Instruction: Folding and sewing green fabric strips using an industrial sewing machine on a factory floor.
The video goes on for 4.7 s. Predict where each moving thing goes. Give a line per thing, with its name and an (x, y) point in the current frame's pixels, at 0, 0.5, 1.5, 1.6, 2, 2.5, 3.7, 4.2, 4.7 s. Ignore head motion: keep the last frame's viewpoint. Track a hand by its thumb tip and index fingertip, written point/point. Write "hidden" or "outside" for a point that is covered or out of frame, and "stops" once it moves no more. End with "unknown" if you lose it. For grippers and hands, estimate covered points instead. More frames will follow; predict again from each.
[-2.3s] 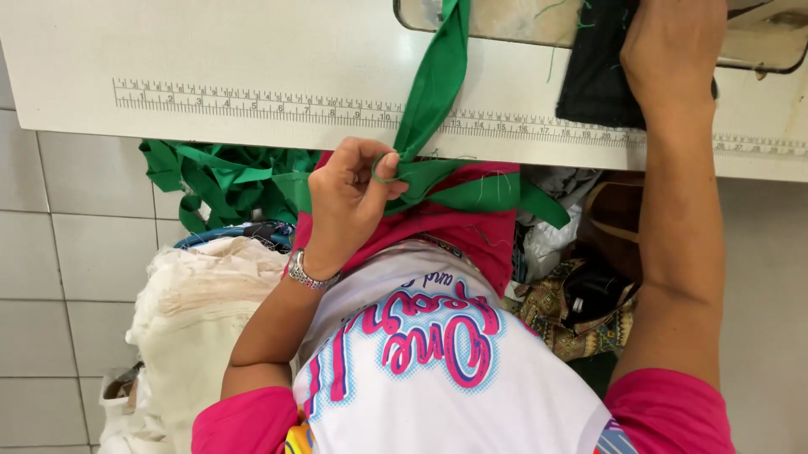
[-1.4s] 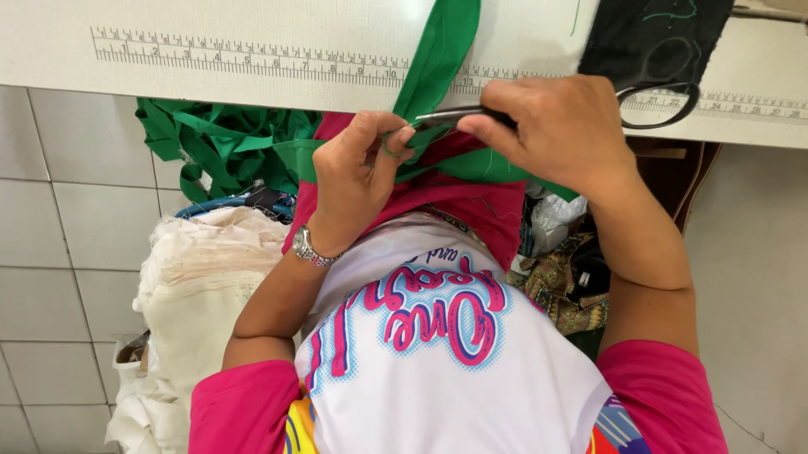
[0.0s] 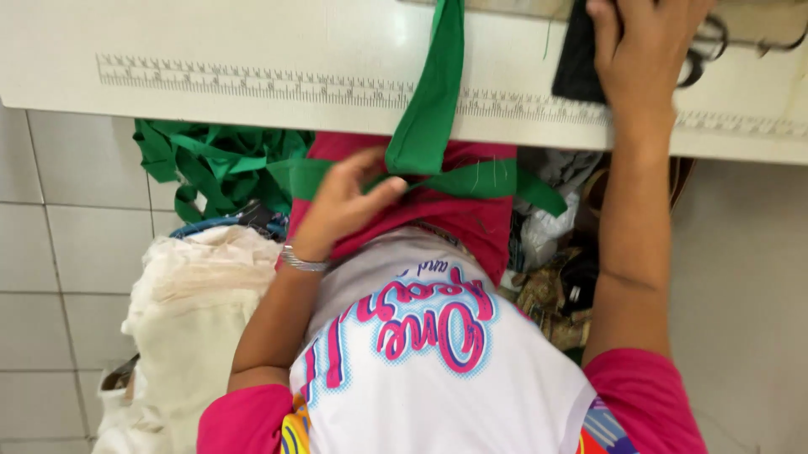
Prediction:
green fabric strip: (432, 88) (437, 74) (430, 70) (431, 75) (432, 67) (430, 93) (434, 88) (437, 73) (442, 66)
left hand: (396, 181)/(390, 153) (440, 172)/(435, 177) (433, 173)/(433, 178) (435, 173)/(436, 167) (427, 176)/(415, 133) (426, 174)/(402, 97) (433, 146)/(440, 113) (427, 121)/(439, 85) outside

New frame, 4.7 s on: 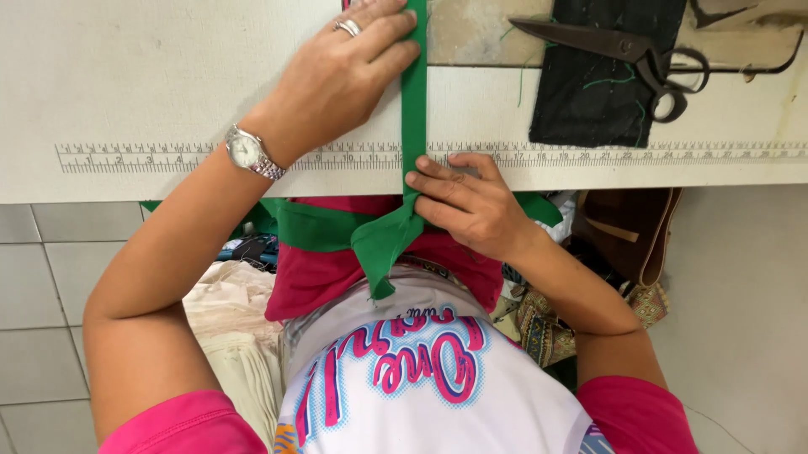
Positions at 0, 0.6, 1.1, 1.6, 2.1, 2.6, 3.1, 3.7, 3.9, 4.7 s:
green fabric strip: (414, 126) (406, 113) (381, 127) (373, 111) (391, 124) (387, 148) (406, 130) (406, 120) (407, 111) (418, 115)
left hand: (397, 54)/(411, 48) (398, 49)/(417, 44) (406, 18)/outside outside (401, 142)/(382, 104) (396, 201)/(377, 155) (403, 191)/(405, 183) (405, 206)/(410, 178) (394, 173)/(404, 164) (399, 47)/(403, 48)
right hand: (419, 201)/(417, 206) (418, 142)/(410, 148) (421, 79)/(409, 85) (416, 37)/(410, 42) (423, 53)/(424, 21) (407, 186)/(398, 181) (405, 195)/(406, 194) (416, 192)/(417, 201) (413, 198)/(415, 206) (434, 195)/(438, 204)

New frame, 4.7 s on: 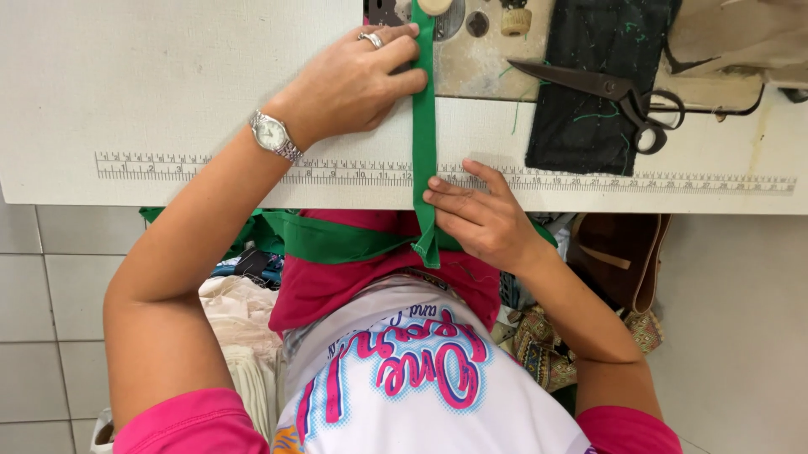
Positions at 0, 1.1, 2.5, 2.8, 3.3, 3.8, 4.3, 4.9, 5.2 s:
green fabric strip: (424, 139) (417, 115) (420, 63) (418, 69) (426, 71) (427, 71) (420, 76) (436, 43) (424, 66)
left hand: (410, 79)/(412, 80) (412, 78)/(429, 63) (399, 77)/(421, 61) (396, 127)/(402, 133) (400, 123)/(404, 124) (406, 132)/(410, 135) (388, 126)/(399, 132) (431, 70)/(432, 60) (413, 114)/(408, 118)
right hand: (436, 210)/(439, 219) (425, 163)/(423, 168) (424, 96)/(424, 90) (430, 97)/(428, 75) (426, 125)/(433, 109) (423, 122)/(421, 97) (414, 127)/(425, 137) (407, 155)/(417, 144) (411, 155)/(420, 146)

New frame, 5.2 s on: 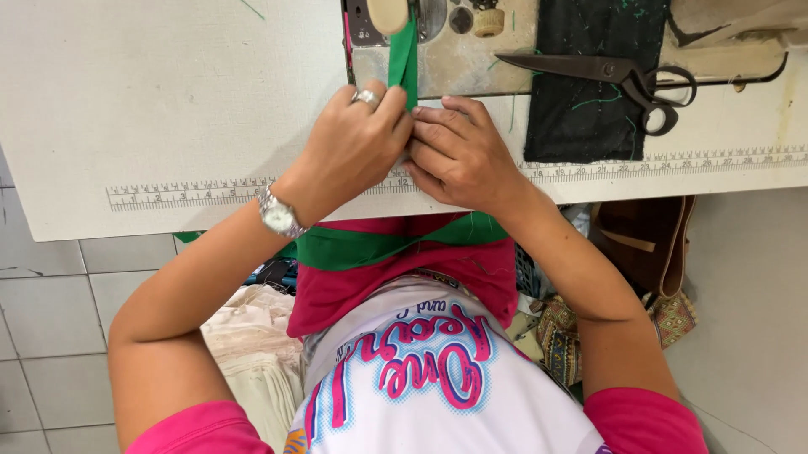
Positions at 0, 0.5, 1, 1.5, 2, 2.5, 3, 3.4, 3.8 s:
green fabric strip: (404, 69) (400, 81) (400, 73) (397, 88) (391, 85) (390, 80) (398, 58) (394, 47) (392, 43)
left hand: (398, 119)/(395, 122) (400, 138)/(392, 126) (409, 136)/(403, 136) (393, 99)/(405, 96) (397, 69)/(408, 65) (404, 73)/(416, 37) (389, 85)/(399, 76) (393, 70)/(399, 69) (385, 57)/(388, 61)
right hand: (399, 161)/(408, 150) (398, 166)/(405, 151) (411, 164)/(410, 156) (407, 169)/(409, 156) (406, 159)/(407, 148) (409, 127)/(406, 116) (414, 115)/(407, 104) (427, 100)/(416, 91) (423, 93)/(412, 79)

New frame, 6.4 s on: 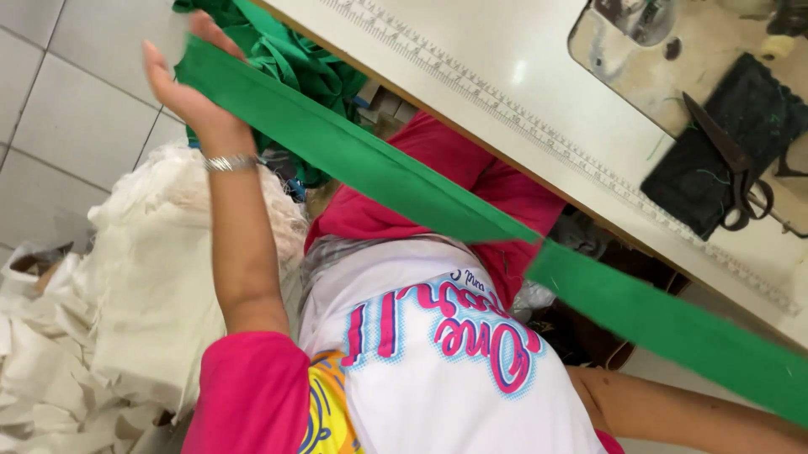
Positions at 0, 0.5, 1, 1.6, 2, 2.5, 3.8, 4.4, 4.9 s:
black tailor's scissors: (730, 158) (730, 158) (730, 158) (730, 158) (730, 158) (730, 158) (705, 163) (632, 237) (674, 218)
green fabric strip: (353, 158) (262, 115) (142, 59) (137, 40) (286, 23) (317, 100) (393, 126) (582, 157) (584, 175)
green fabric strip: hidden (531, 161) (480, 171) (544, 181) (595, 218) (565, 239) (469, 164) (521, 195) (521, 211)

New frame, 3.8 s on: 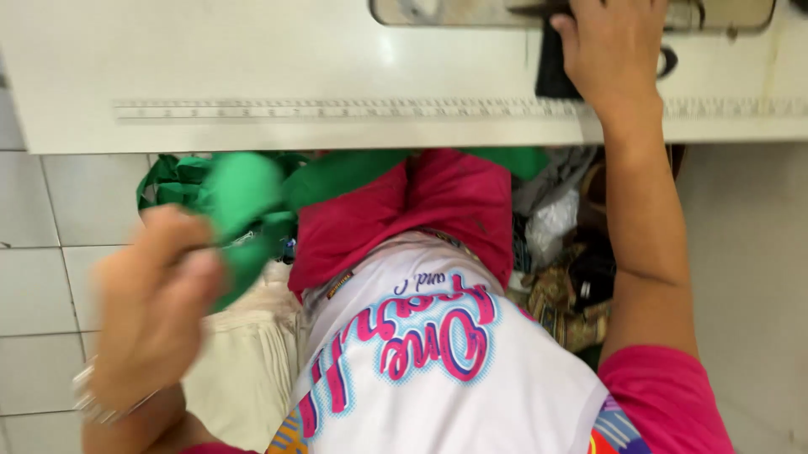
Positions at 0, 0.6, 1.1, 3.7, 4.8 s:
black tailor's scissors: (606, 19) (535, 154) (582, 104) (646, 11) (646, 11)
green fabric strip: (246, 189) (364, 145) (384, 155) (404, 74) (347, 106)
green fabric strip: (353, 170) (367, 193) (389, 201) stops
left hand: (194, 258)/(200, 263) (377, 191)/(375, 190) (411, 206)/(413, 193) (117, 50)/outside (298, 80)/(290, 67)
right hand: (561, 12)/outside (464, 161)/(481, 151) (507, 81)/(502, 67) unknown

